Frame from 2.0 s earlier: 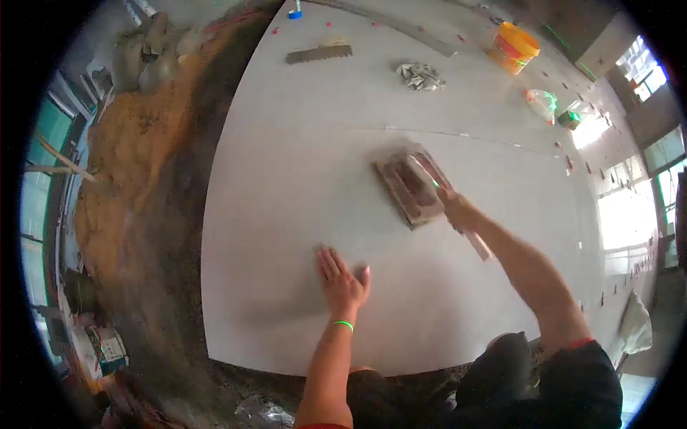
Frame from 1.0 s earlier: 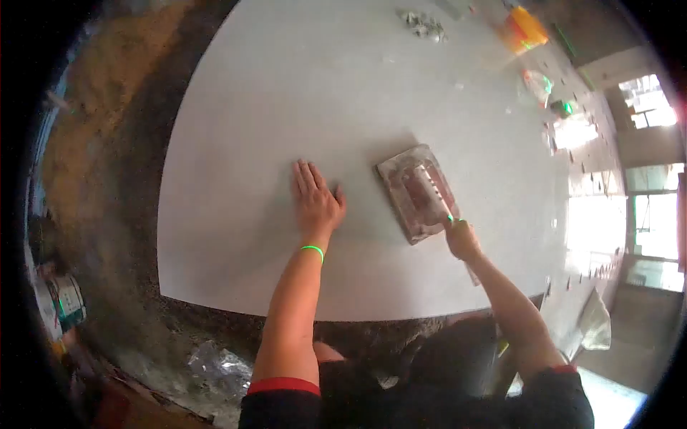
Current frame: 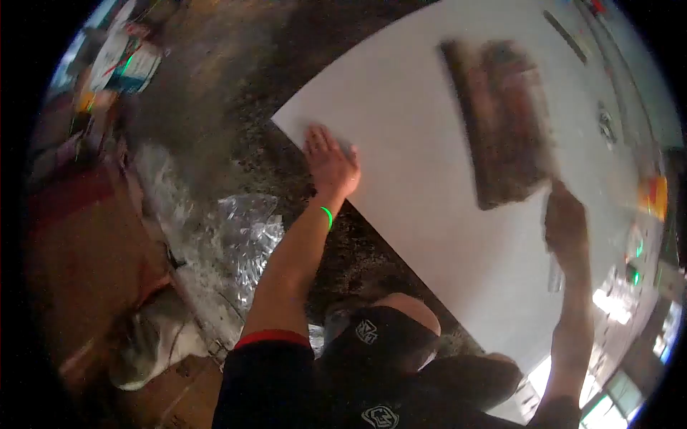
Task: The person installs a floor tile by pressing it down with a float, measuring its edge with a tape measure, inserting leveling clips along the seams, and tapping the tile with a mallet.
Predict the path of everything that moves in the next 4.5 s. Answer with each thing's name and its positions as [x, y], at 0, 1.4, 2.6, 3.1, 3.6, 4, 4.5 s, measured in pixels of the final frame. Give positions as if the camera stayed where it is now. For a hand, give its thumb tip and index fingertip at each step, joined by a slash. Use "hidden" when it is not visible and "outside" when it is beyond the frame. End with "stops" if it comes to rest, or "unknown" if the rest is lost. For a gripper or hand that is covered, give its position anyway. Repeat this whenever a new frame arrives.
rubber tile-beating float with white handle: [499, 123] [484, 12] outside outside [485, 106] [460, 16] [415, 68]
right hand: [555, 200]/[542, 209] [517, 105]/[510, 96] [578, 61]/[574, 52] [558, 14]/[558, 33] [505, 129]/[509, 143] [518, 61]/[516, 78] [458, 90]/[453, 89]

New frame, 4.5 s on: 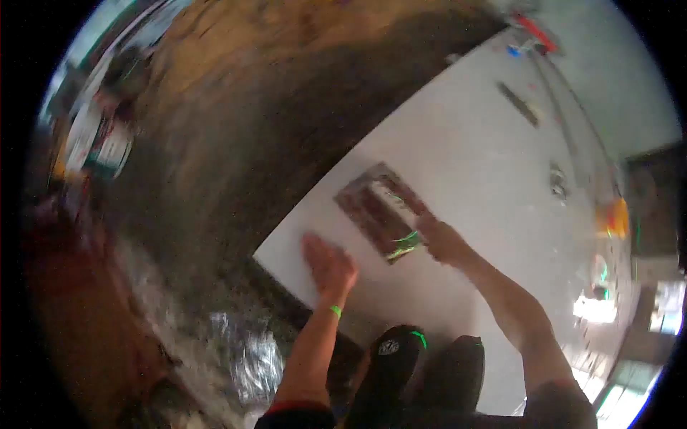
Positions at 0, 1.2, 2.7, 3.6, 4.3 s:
rubber tile-beating float with white handle: [385, 211] [561, 408] [558, 379] [580, 346] [594, 325]
left hand: [345, 254]/[317, 241] [454, 268]/[448, 240] [496, 220]/[498, 199] [515, 295]/[515, 278] [524, 286]/[527, 267]
right hand: [422, 233]/[418, 228] [532, 428]/[526, 425] [543, 401]/[528, 403] [569, 371]/[560, 371] [585, 342]/[572, 346]

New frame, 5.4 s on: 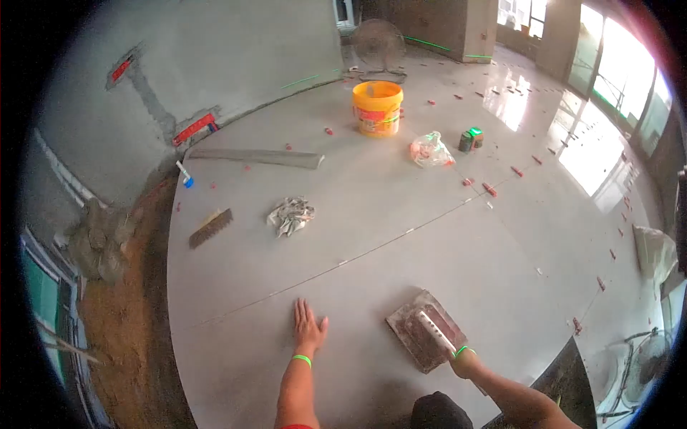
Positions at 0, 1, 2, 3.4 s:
rubber tile-beating float with white handle: [427, 330] [286, 272] [173, 341] [238, 368]
right hand: [446, 353]/[456, 350] [319, 315]/[337, 323] [197, 378]/[206, 375] [244, 265]/[240, 248]

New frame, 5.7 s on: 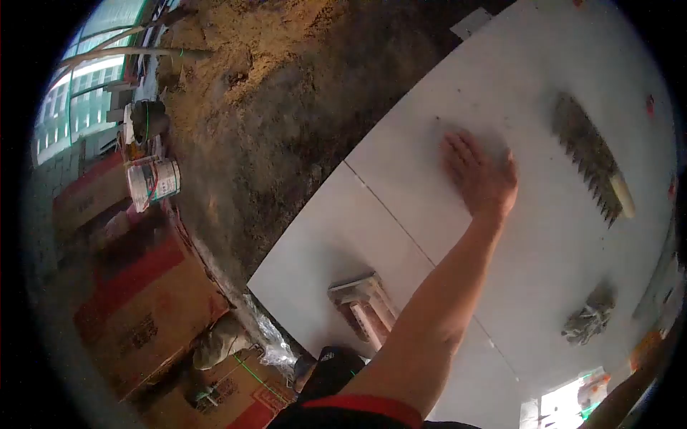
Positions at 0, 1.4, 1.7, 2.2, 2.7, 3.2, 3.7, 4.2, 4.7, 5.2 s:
steel ruler gauge on round blue base: hidden [285, 366] [261, 293] [265, 296] [265, 296] [262, 301] outside outside outside [439, 428]
left hand: [505, 158]/[460, 135] [290, 375]/[278, 359] [264, 298]/[245, 284] [286, 312]/[268, 302] [303, 318]/[284, 309] [278, 305]/[263, 301] outside [427, 422]/[436, 417] [428, 401]/[437, 400] [427, 402]/[435, 403]

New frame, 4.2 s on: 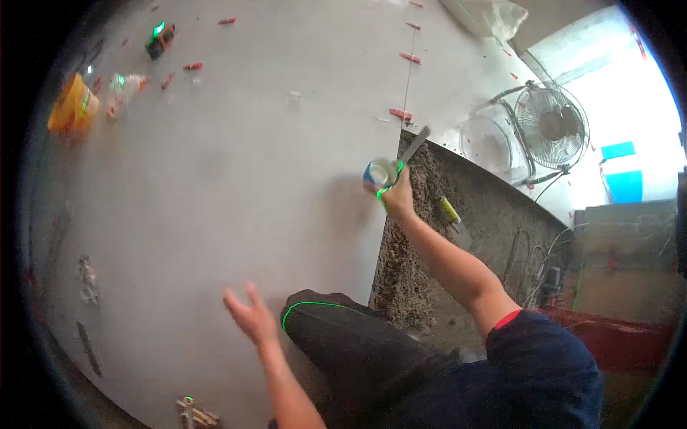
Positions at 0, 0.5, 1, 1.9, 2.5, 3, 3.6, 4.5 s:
rubber tile-beating float with white handle: [199, 416] [199, 416] [199, 416] [199, 416] [199, 416] [213, 420] outside outside
steel ruler gauge on round blue base: [379, 175] [369, 150] [368, 138] [345, 75] stops
left hand: [249, 286]/[230, 285] [239, 307]/[218, 308] [238, 311]/[215, 312] [240, 311]/[214, 316] outside outside outside outside
right hand: [368, 184]/[394, 164] [366, 174]/[399, 155] [374, 133]/[381, 138] [238, 247]/[226, 223] [201, 324]/[189, 309] outside outside outside

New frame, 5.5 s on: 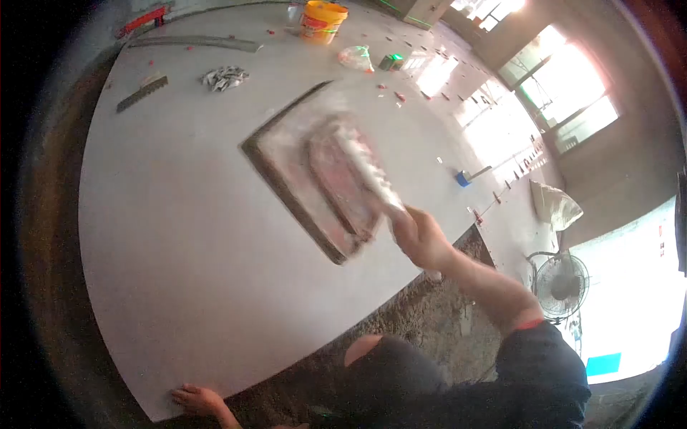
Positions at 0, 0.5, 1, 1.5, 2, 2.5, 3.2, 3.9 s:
rubber tile-beating float with white handle: [317, 172] [386, 160] [421, 180] [446, 195] [429, 214] [398, 223] [242, 165] [163, 145]
right hand: [383, 215]/[379, 226] [432, 218]/[423, 228] unknown

